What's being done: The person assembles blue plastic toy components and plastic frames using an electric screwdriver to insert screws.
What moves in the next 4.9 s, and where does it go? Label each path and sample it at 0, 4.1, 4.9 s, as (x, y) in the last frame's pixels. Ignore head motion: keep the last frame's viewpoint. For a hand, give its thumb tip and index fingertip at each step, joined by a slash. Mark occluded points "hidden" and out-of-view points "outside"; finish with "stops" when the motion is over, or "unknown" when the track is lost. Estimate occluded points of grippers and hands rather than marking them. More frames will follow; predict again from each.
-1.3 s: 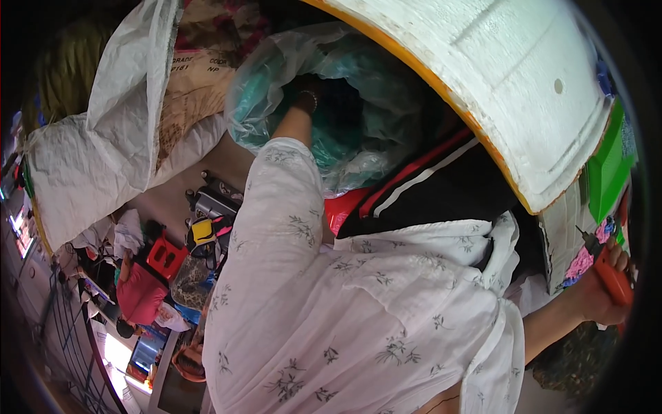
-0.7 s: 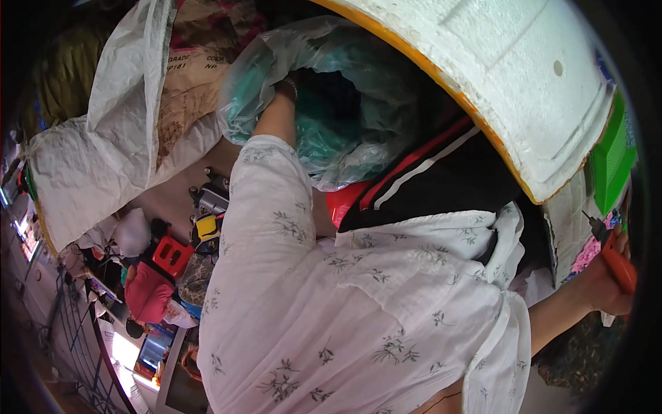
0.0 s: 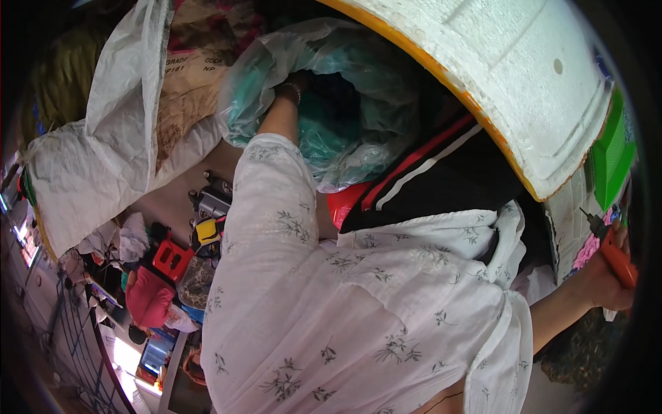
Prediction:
orange electric screwdriver: (619, 261) (606, 238) (607, 233)
translucent green plastic bag: (319, 103) (321, 147) (337, 192)
left hand: (308, 75)/(307, 74) (314, 154)/(316, 147) (315, 146)/(314, 145)

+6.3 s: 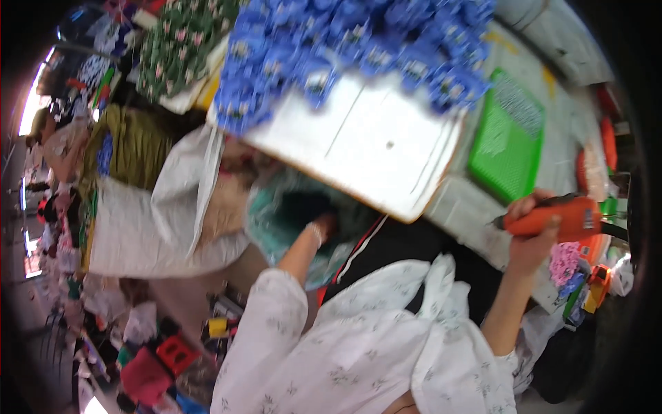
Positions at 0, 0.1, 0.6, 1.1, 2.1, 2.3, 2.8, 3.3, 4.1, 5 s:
orange electric screwdriver: (553, 219) (551, 218) (568, 222) (565, 205) (561, 191) (561, 185) (558, 163) (561, 174) (556, 141) (552, 140)
blue plastic toy frame: (455, 85) (455, 85) (455, 85) (455, 85) (455, 85) (479, 102) (508, 158) (504, 169) (467, 172) (466, 165)
left hand: (334, 219)/(339, 221) (350, 216)/(358, 216) (345, 209)/(344, 201) (323, 207)/(322, 205) (435, 104)/(426, 83) (467, 132)/(454, 107) (506, 198)/(486, 168) (497, 166)/(496, 162) (473, 204)/(465, 167) (472, 197)/(462, 160)
right hand: (555, 216)/(533, 184) (553, 222)/(534, 191) (561, 222)/(547, 195) (560, 209)/(546, 182) (551, 192)/(543, 172) (541, 177)/(542, 163) (530, 157)/(534, 151) (531, 168)/(538, 158) (557, 143)/(526, 115) (551, 142)/(524, 119)

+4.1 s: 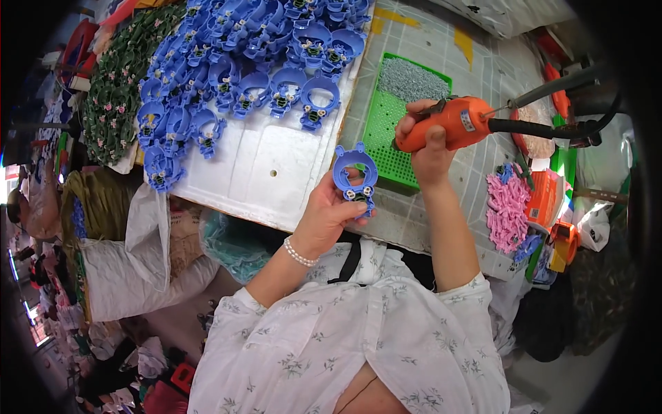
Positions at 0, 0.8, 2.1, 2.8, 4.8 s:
left hand: (365, 206)/(359, 171) (363, 199)/(355, 165) stops

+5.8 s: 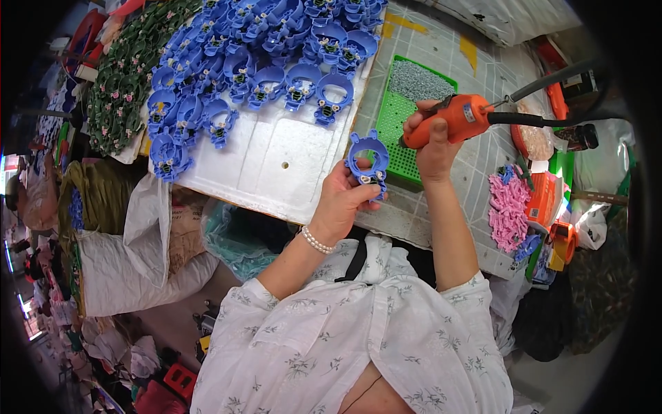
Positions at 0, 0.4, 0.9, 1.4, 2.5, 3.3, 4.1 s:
orange electric screwdriver: (449, 121) (460, 130) (476, 143) (481, 193) (476, 145) (454, 119) (492, 213)
blue plastic toy frame: hidden hidden (367, 161) (367, 161) (361, 160) (362, 165) (383, 167)

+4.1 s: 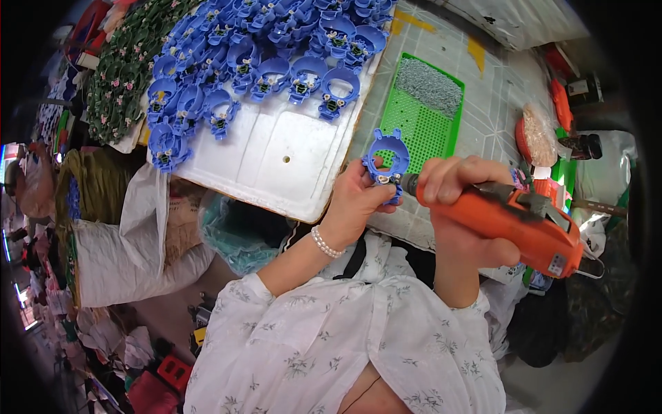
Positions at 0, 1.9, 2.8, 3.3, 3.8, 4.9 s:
orange electric screwdriver: (499, 219) (497, 209) (481, 215) (488, 213) (490, 202) (486, 158)
blue plastic toy frame: (169, 146) (169, 146) (169, 146) (169, 146) (165, 147) (242, 188)
left hand: (391, 186)/(382, 163) (283, 212)/(283, 209) (260, 208)/(264, 206) (256, 206)/(257, 201) (167, 163)/(158, 160) (231, 176)/(245, 172)
right hand: (514, 285)/(474, 169) (529, 235)/(484, 168) (512, 238)/(480, 181) (508, 230)/(470, 178) (500, 212)/(474, 171) (483, 165)/(462, 133)

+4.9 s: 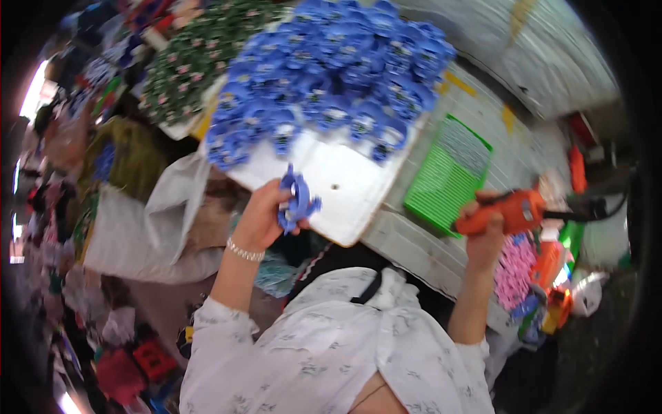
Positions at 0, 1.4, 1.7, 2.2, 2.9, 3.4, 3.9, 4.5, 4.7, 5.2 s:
orange electric screwdriver: (502, 214) (478, 182) (477, 182) (480, 182) (496, 240) (487, 238) (505, 249) (480, 183) stops
blue plastic toy frame: (296, 200) (391, 220) (395, 217) (399, 210) (403, 203) (407, 204) (400, 201) (386, 192) stops
left hand: (288, 187)/(300, 187) (396, 239)/(398, 208) (396, 237)/(400, 209) (402, 230)/(404, 205) (409, 224)/(403, 198) (414, 229)/(408, 200) (407, 221)/(401, 196) (391, 211)/(385, 187) (392, 211)/(388, 186) (393, 214)/(391, 193)
right hand: (498, 219)/(485, 192) (475, 186)/(460, 163) (472, 184)/(460, 164) (473, 184)/(462, 164) (503, 277)/(472, 199) (492, 268)/(463, 198) (503, 286)/(469, 206) (474, 186)/(458, 163) stops

